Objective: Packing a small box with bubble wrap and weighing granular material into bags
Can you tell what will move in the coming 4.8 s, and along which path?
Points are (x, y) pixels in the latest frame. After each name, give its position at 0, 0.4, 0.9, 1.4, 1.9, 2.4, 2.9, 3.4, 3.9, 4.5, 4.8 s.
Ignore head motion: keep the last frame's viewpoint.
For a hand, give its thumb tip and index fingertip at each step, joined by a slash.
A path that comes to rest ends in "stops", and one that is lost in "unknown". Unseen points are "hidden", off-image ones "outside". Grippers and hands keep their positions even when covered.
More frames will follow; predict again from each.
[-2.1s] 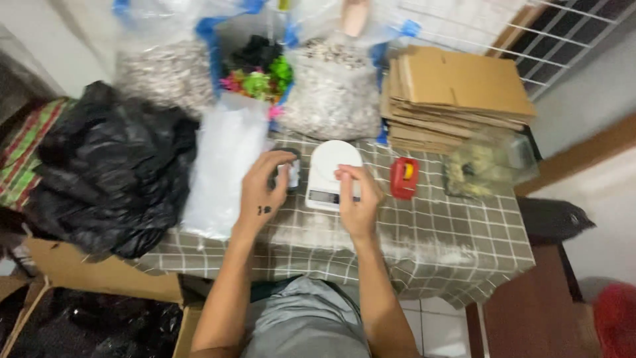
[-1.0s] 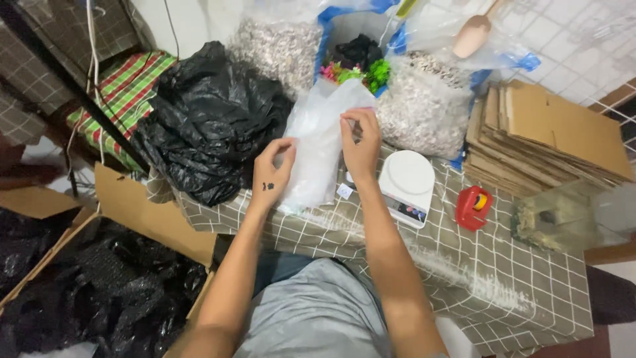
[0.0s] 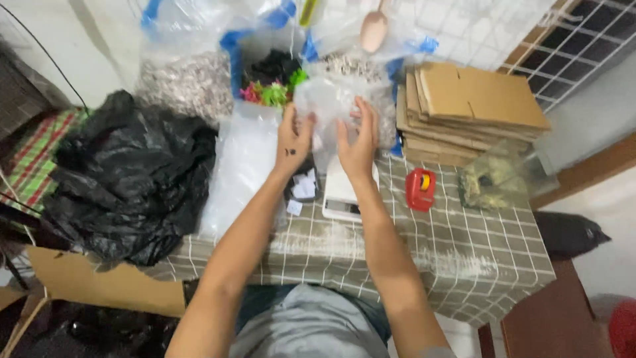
small clear plastic bag: (326, 111) (315, 117) (330, 121) (330, 106) (308, 105) (300, 98) (307, 99) (304, 103) (330, 111) (324, 115) (326, 132)
left hand: (310, 117)/(309, 109) (294, 111)/(290, 106) (294, 111)/(297, 115) (339, 141)/(330, 128) (328, 137)/(331, 122) (320, 132)/(321, 111) (321, 128)/(299, 113) (326, 131)/(321, 129) (298, 118)/(303, 117) (296, 116)/(297, 112) (320, 129)/(320, 120)
right hand: (336, 124)/(350, 103) (351, 119)/(356, 110) (377, 116)/(384, 115) (343, 122)/(347, 132) (342, 125)/(353, 114) (329, 132)/(326, 132) (332, 130)/(335, 119) (332, 134)/(332, 130) (322, 138)/(323, 130) (322, 139)/(321, 130) (338, 129)/(338, 129)

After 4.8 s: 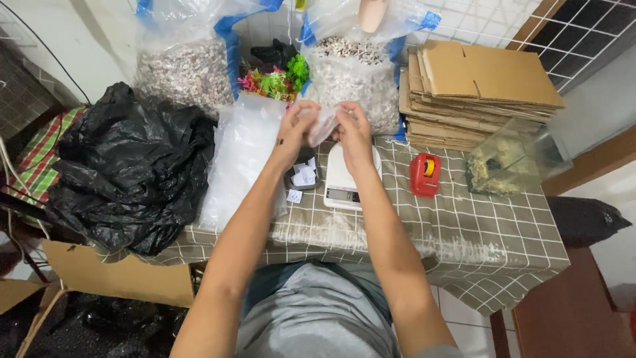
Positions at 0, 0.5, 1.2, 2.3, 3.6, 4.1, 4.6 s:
small clear plastic bag: (323, 114) (319, 110) (318, 112) (323, 120) (322, 112) (325, 114) (336, 112)
left hand: (317, 111)/(316, 101) (301, 103)/(303, 97) (305, 112)/(300, 98) (307, 121)/(307, 94) (309, 112)/(316, 111) (315, 118)/(329, 114) (328, 118)/(331, 113)
right hand: (337, 111)/(336, 111) (319, 120)/(323, 118) (332, 113)/(337, 108) (338, 109)/(340, 102) (330, 121)/(334, 103) (342, 118)/(334, 114) (340, 115)/(342, 114)

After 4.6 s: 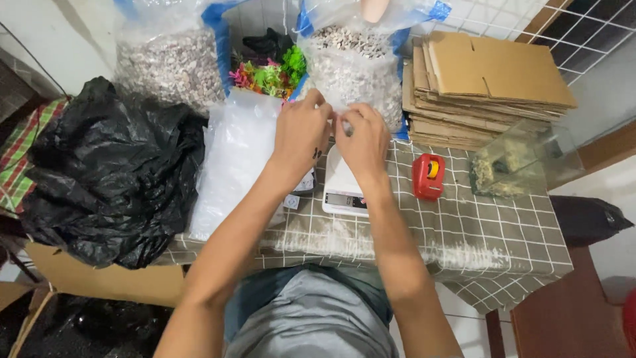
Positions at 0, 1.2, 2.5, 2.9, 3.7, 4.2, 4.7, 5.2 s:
small clear plastic bag: (333, 117) (321, 35) (321, 20) (322, 10) (329, 33) (321, 18) (327, 22) (335, 28)
pale pink plastic scoop: (375, 9) outside outside (375, 6) (361, 27) (375, 25) (373, 28) (363, 32)
left hand: (325, 123)/(327, 118) (308, 22)/(318, 24) (319, 0)/(318, 7) outside (318, 22)/(334, 16) (317, 8)/(323, 3) (320, 14)/(331, 6) (334, 24)/(338, 11)
right hand: (337, 120)/(340, 119) outside outside outside (366, 6)/outside (387, 5)/outside (385, 3)/(384, 29) (381, 9)/(375, 33)

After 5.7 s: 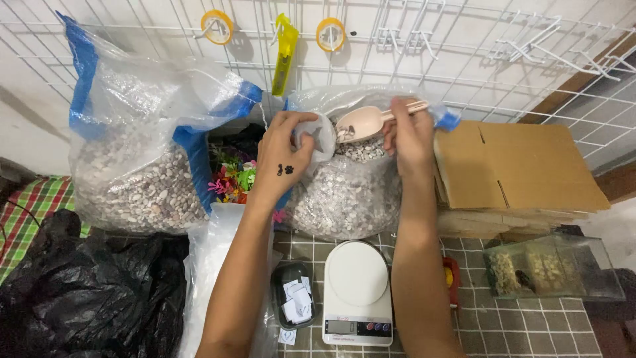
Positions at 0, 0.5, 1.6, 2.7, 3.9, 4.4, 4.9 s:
small clear plastic bag: (316, 140) (332, 145) (324, 143) (333, 138) (328, 129) (326, 131) (324, 133)
pale pink plastic scoop: (365, 122) (369, 117) (363, 140) (389, 106) (363, 128) (356, 133) (361, 146)
left hand: (305, 135)/(318, 120) (323, 144)/(334, 124) (313, 141)/(326, 125) (327, 139)/(330, 115) (323, 130)/(321, 106) (318, 129)/(324, 120) (315, 130)/(320, 124)
right hand: (397, 98)/(389, 114) (405, 96)/(400, 104) (376, 118)/(382, 129) (434, 93)/(416, 107) (371, 109)/(373, 112) (367, 113)/(364, 119) (380, 106)/(375, 132)

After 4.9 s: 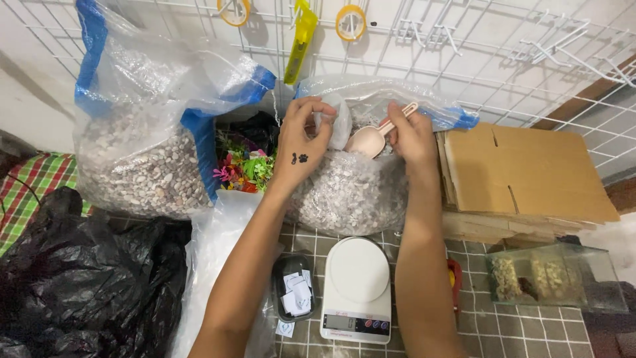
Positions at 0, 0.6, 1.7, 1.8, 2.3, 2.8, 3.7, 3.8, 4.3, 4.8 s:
pale pink plastic scoop: (370, 140) (397, 109) (382, 141) (376, 140) (367, 132) (371, 127) (363, 115) (363, 114) (377, 138) (376, 123)
left hand: (326, 120)/(332, 114) (349, 149)/(342, 128) (347, 141)/(336, 134) (346, 138)/(336, 131) (342, 124)/(333, 121) (340, 127)/(334, 121) (345, 150)/(345, 137) (344, 150)/(344, 138) (330, 128)/(321, 122) (332, 128)/(327, 124)
right hand: (393, 100)/(385, 127) (454, 86)/(427, 105) (403, 108)/(407, 132) (402, 107)/(399, 133) (392, 106)/(382, 129) (406, 101)/(391, 116) (384, 100)/(384, 110) (377, 103)/(381, 111) (388, 109)/(392, 123) (392, 104)/(391, 110)

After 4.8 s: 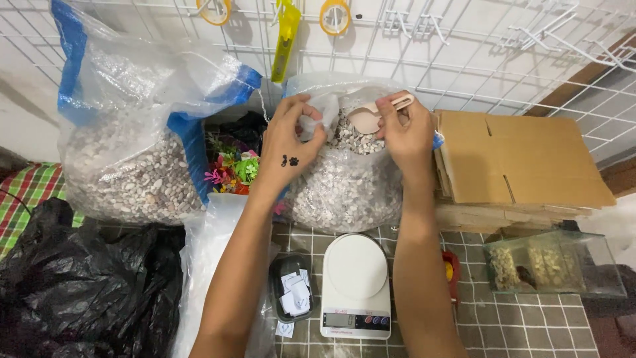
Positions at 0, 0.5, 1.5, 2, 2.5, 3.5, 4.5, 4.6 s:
small clear plastic bag: (321, 116) (322, 124) (314, 114) (322, 120) (320, 117) (324, 119) (298, 110) (297, 110)
pale pink plastic scoop: (367, 118) (364, 115) (357, 133) (357, 130) (368, 114) (377, 98) (360, 115) (358, 112)
left hand: (322, 126)/(316, 122) (313, 122)/(318, 122) (301, 113)/(307, 91) (308, 121)/(314, 99) (303, 112)/(309, 95) (315, 112)/(313, 92) (276, 97)/(287, 79) (278, 97)/(288, 79)
right hand: (382, 98)/(381, 104) (374, 97)/(377, 104) (379, 99)/(380, 131) (381, 98)/(372, 121) (404, 92)/(394, 105) (400, 88)/(390, 95) (380, 90)/(373, 102) (383, 90)/(372, 100)

